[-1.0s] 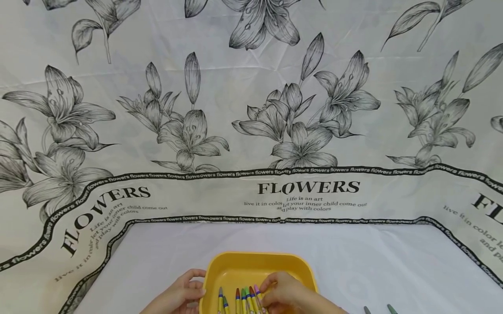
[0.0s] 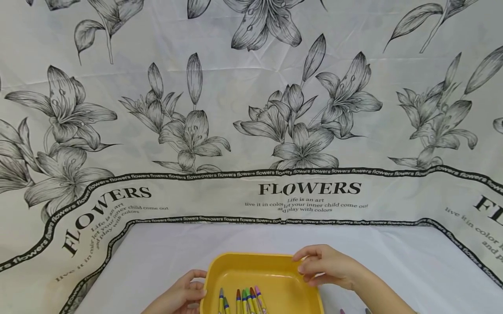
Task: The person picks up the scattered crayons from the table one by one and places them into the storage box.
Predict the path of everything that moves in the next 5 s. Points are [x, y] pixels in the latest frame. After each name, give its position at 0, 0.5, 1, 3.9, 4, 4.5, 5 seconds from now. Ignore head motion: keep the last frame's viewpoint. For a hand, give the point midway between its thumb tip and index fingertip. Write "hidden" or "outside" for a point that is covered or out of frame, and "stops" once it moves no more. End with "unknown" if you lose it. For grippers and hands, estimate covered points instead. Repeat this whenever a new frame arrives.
right hand: [302, 263] [328, 260] [355, 266] unknown

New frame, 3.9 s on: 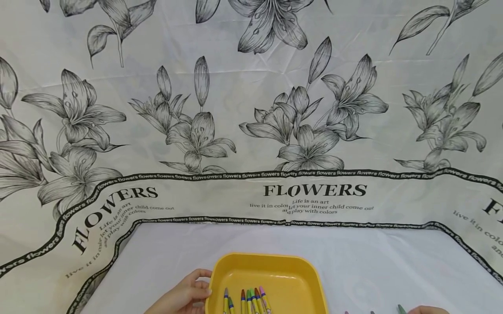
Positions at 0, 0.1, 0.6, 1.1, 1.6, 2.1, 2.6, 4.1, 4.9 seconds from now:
dark green crayon: hidden hidden hidden hidden [352, 275] [329, 269] [307, 269] [274, 292] [273, 297]

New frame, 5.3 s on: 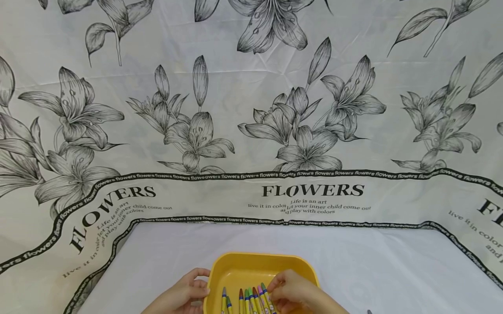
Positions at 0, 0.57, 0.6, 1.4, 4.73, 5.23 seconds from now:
right hand: [277, 294] [291, 271] [293, 269] [333, 268] unknown

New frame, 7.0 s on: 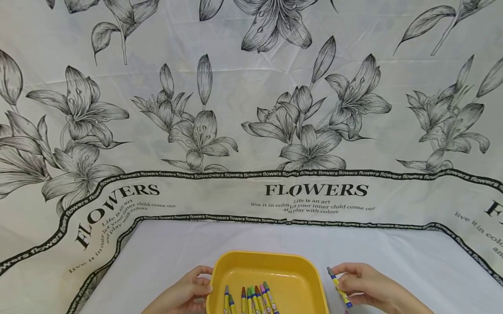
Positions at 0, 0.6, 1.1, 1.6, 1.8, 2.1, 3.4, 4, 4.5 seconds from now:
gray crayon: [340, 287] [323, 281] [309, 280] [287, 284] [281, 286] [279, 289] [278, 294] stops
right hand: [339, 277] [323, 272] [308, 270] [288, 274] [284, 278] [281, 282] [290, 269] [311, 262] [327, 268]

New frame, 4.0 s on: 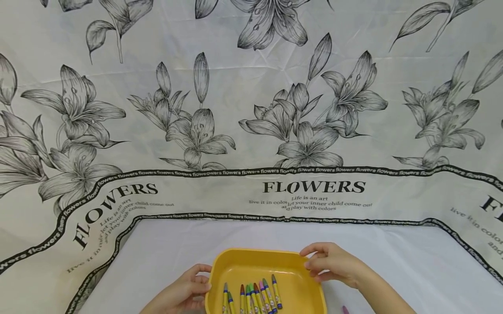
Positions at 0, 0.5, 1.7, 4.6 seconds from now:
right hand: [309, 259] [324, 265] [352, 295] unknown

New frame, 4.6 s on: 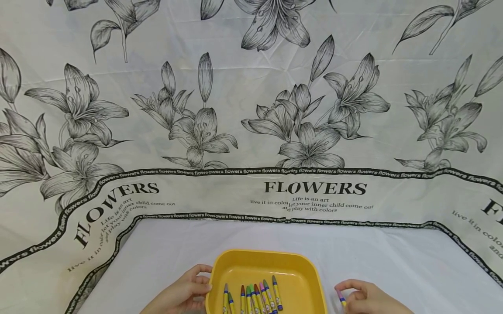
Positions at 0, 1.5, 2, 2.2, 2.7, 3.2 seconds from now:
light purple crayon: hidden [325, 283] [303, 277] [292, 277] [284, 292] [284, 293]

